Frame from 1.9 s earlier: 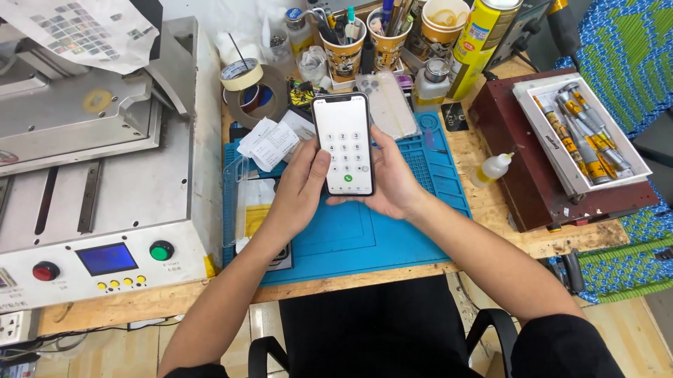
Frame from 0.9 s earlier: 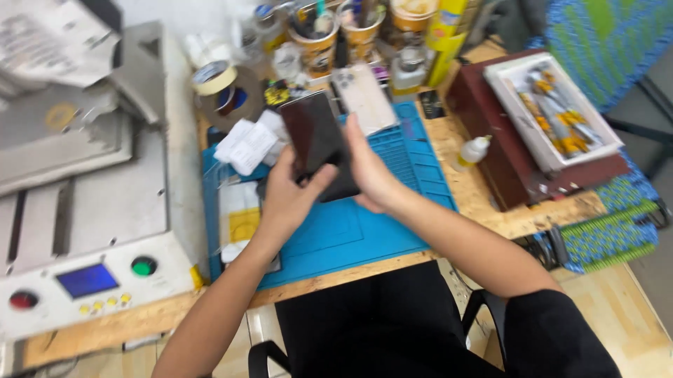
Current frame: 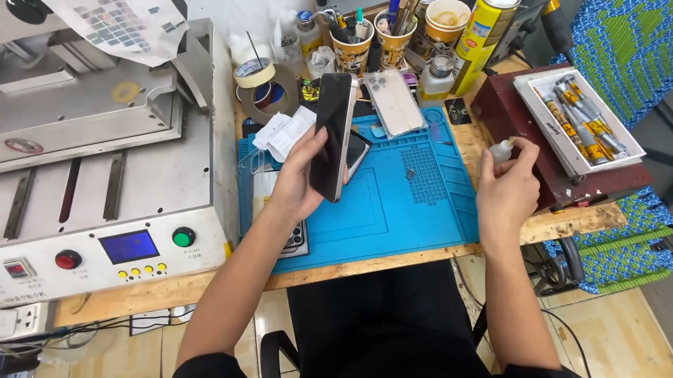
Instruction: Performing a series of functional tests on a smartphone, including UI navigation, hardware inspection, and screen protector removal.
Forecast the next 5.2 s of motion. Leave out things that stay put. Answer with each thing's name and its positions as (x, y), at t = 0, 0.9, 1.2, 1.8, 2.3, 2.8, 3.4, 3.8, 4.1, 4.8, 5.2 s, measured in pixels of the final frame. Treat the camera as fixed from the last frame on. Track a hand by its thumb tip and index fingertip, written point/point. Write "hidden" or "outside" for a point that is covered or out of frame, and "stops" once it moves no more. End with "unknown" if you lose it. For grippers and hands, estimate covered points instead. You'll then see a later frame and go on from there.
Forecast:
silver iPhone: (332, 136) (340, 147) (348, 152) (350, 152) (349, 153) (350, 153) (348, 152) (347, 151) (338, 143) (357, 152) (360, 155)
small squeeze bottle with needle tip: (501, 153) (433, 214) (398, 211) (399, 204) (398, 203) (400, 202) (393, 202) (394, 203) (480, 194) (502, 189) (502, 189)
left hand: (325, 127)/(342, 124) (341, 150)/(350, 135) (347, 157)/(350, 135) (354, 164)/(352, 131) (355, 163)/(351, 134) (356, 166)/(351, 133) (358, 170)/(347, 136) (353, 164)/(344, 133) (342, 155)/(332, 124) (362, 169)/(349, 135) (368, 172)/(353, 143)
right hand: (486, 155)/(512, 145) (434, 190)/(411, 171) (382, 202)/(359, 182) (380, 196)/(360, 175) (377, 194)/(360, 175) (379, 194)/(360, 179) (370, 194)/(357, 177) (375, 193)/(362, 176) (478, 175)/(477, 167) (517, 181)/(523, 171) (383, 177)/(373, 168)

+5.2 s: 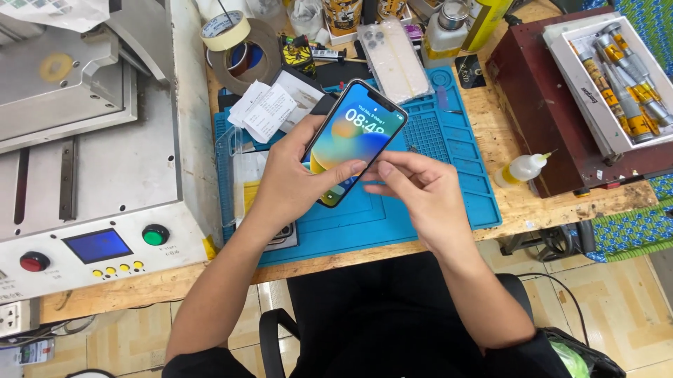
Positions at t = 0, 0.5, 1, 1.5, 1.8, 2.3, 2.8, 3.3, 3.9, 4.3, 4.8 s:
silver iPhone: (353, 142) (356, 143) (358, 144) (357, 142) (357, 141) (355, 140) (356, 142) (356, 143) (347, 152) (341, 161) (349, 145)
left hand: (363, 164)/(344, 125) (370, 161)/(345, 124) (376, 160)/(350, 124) (375, 158)/(348, 122) (373, 156)/(346, 122) (375, 157)/(348, 122) (367, 158)/(350, 123) (370, 159)/(352, 124) (295, 117)/(364, 129) (279, 107)/(366, 153) (307, 121)/(360, 114)
right hand: (383, 167)/(370, 155) (376, 166)/(370, 158) (380, 166)/(375, 160) (380, 160)/(375, 159) (375, 167)/(376, 159) (382, 176)/(382, 159) (641, 246)/(646, 240) (533, 280)/(536, 267) (532, 323)/(533, 304) (541, 343)/(535, 320) (565, 359)/(562, 356)

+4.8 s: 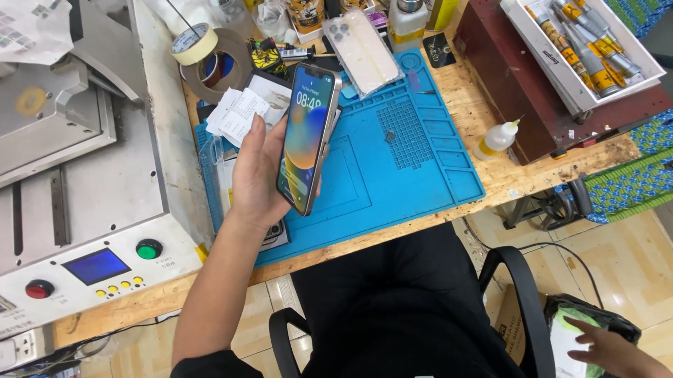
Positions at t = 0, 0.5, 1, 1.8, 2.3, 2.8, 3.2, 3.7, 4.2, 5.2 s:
silver iPhone: (308, 139) (319, 128) (323, 128) (307, 121) (312, 124) (301, 119) (301, 120) (303, 123) (305, 123) (292, 118)
silver SIM tray: hidden (347, 131) hidden hidden hidden (345, 132) (326, 122) (324, 123) (324, 124) hidden
left hand: (260, 120)/(317, 107) (308, 144)/(305, 112) (318, 150)/(303, 111) (297, 127)/(290, 107) (303, 130)/(291, 110) (301, 141)/(283, 99) (308, 142)/(282, 101) (310, 145)/(284, 103) (311, 148)/(280, 104) (306, 139)/(267, 99)
right hand: (566, 322)/(565, 320) (406, 161)/(382, 158) (348, 120)/(342, 134) (358, 126)/(368, 135) (361, 137)/(367, 143) (350, 118)/(352, 120) (332, 108)/(337, 112) (330, 109)/(337, 112) (329, 111)/(335, 116) (323, 138)/(313, 109)

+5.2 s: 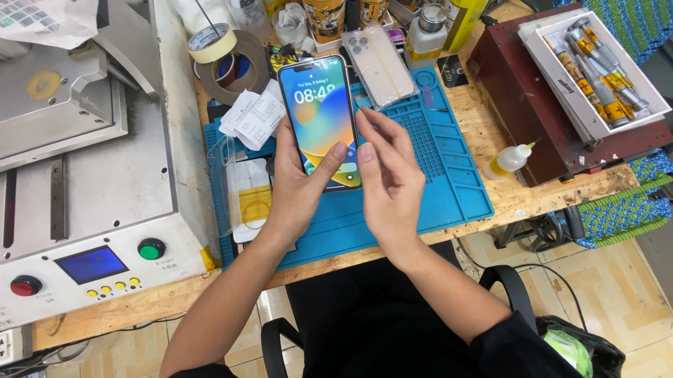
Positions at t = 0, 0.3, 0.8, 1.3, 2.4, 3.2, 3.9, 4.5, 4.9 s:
silver iPhone: (321, 123) (319, 126) (353, 192) (357, 223) stops
dark SIM tray: hidden (407, 151) (407, 151) hidden (417, 144) (420, 147) (354, 109) (361, 127) (361, 129)
white nano SIM card: (381, 166) (381, 166) (381, 166) (381, 166) hidden hidden (332, 120) stops
left hand: (347, 144)/(304, 102) (351, 146)/(299, 100) (358, 219)/(361, 175) (359, 247)/(366, 196) (390, 173)/(384, 164) (389, 169)/(388, 164) (336, 126)/(333, 107) (327, 117)/(327, 108) (321, 112)/(325, 104)
right hand: (369, 144)/(361, 114) (362, 155)/(358, 121) (421, 130)/(413, 117) (409, 155)/(415, 147) (420, 142)/(418, 136) (427, 134)/(421, 141) (359, 105)/(355, 111) (370, 115)/(363, 125) (369, 118)/(363, 125)

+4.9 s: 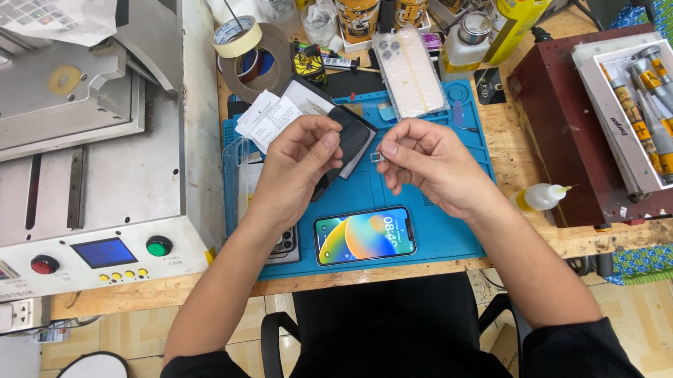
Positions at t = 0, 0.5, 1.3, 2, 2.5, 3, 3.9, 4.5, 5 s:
black smartphone: (347, 139) (347, 139) (347, 139) (347, 139) (347, 139) (338, 147) (311, 128) (316, 133) (303, 134)
dark SIM tray: (376, 156) (379, 154) (373, 161) (372, 163) (367, 154) (390, 132) (344, 142) (341, 140) hidden
white nano SIM card: (350, 144) (354, 147) (369, 161) (370, 163) (365, 154) hidden hidden hidden hidden
left hand: (335, 135)/(342, 124) (354, 152)/(345, 126) (369, 165)/(363, 151) (367, 165)/(361, 148) (365, 158)/(354, 144) (337, 188)/(322, 128) (359, 162)/(308, 103) (373, 168)/(310, 114) (362, 159)/(295, 119)
right hand: (387, 145)/(380, 150) (389, 142)/(382, 148) (381, 150)/(374, 157) (378, 154)/(372, 161) (371, 159)/(365, 152) (397, 126)/(393, 117) (356, 132)/(358, 121) (352, 136)/(356, 130) (337, 152)/(334, 141)

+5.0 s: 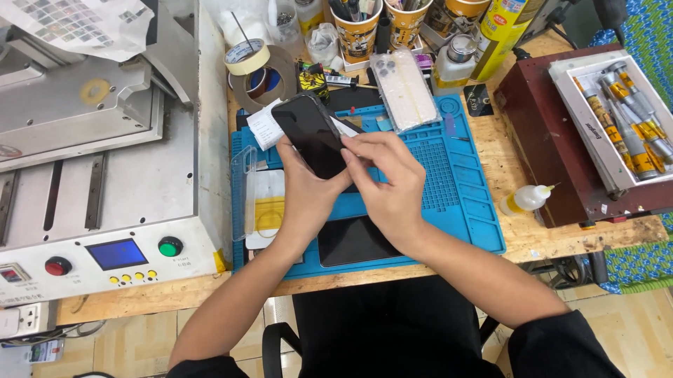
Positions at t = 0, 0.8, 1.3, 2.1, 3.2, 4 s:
silver iPhone: (361, 240) (361, 240) (361, 240) (361, 240) (490, 228) (460, 251)
black smartphone: (312, 139) (356, 122) (407, 87) (414, 100) stops
clear phone case: (244, 192) (244, 192) (244, 185) (245, 173) (359, 231) (366, 233)
left hand: (367, 160)/(305, 125) (347, 167)/(337, 107) (275, 153)/(248, 118) (271, 185)/(244, 186) (371, 271)/(369, 267) (380, 251)/(354, 216)
right hand: (345, 151)/(342, 141) (339, 150)/(367, 97) (390, 117)/(428, 84) (374, 144)/(371, 123) (555, 276)/(440, 210) (532, 274)/(415, 240)

